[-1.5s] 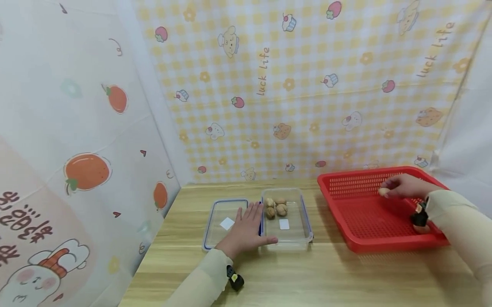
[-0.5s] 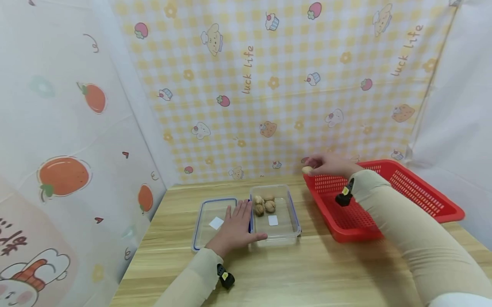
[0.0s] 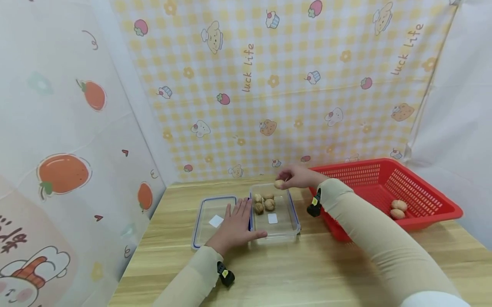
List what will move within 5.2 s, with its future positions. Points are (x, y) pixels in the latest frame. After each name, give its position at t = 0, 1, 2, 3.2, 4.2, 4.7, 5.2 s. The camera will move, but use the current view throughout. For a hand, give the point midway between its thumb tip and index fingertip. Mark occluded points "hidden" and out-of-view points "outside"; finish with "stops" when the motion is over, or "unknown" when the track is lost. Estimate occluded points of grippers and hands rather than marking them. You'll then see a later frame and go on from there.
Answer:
light brown walnut: (279, 183) (265, 209) (263, 214) stops
light brown walnut: (399, 205) (399, 205) (399, 205) (399, 205) (368, 179) (324, 177) (288, 185)
right hand: (276, 185) (261, 212) (307, 171) unknown

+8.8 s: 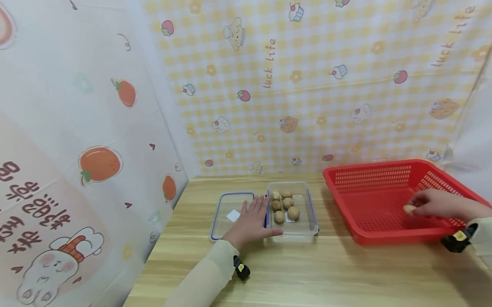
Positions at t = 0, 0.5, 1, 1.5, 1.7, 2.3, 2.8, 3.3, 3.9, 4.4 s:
light brown walnut: (410, 209) (368, 193) (337, 188) (310, 190) (301, 192) (287, 208) (287, 223) hidden hidden hidden
right hand: (409, 212) (365, 197) (334, 191) (307, 191) (297, 193) (285, 210) (283, 214) (260, 183) (247, 210) (251, 207)

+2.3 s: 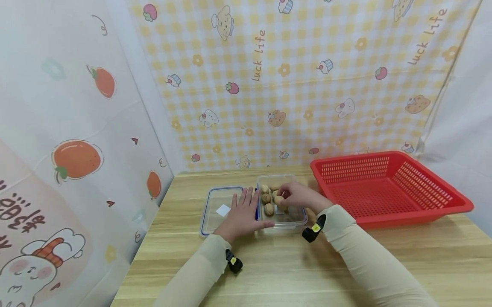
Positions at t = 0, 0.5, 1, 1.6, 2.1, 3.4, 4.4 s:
light brown walnut: (279, 200) (279, 216) hidden hidden hidden hidden (276, 219)
clear lid with blue rim: (222, 211) (222, 211) (222, 211) (223, 211) (221, 207) (278, 182) (275, 159)
right hand: (276, 203) (274, 207) (251, 177) (237, 205) (241, 201) (295, 167) (284, 163)

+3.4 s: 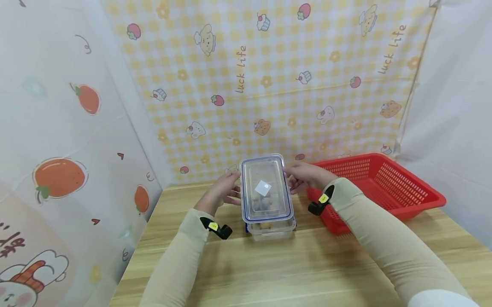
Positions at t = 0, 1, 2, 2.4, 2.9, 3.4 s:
clear lid with blue rim: (265, 188) (261, 164) (269, 199) (270, 202) (266, 198) (262, 188)
clear plastic food container: (270, 213) (270, 213) (270, 213) (270, 210) (266, 206) (262, 196)
left hand: (238, 173) (243, 177) (254, 213) (255, 216) (251, 211) (246, 198)
right hand: (282, 173) (270, 168) (277, 209) (278, 214) (272, 208) (272, 196)

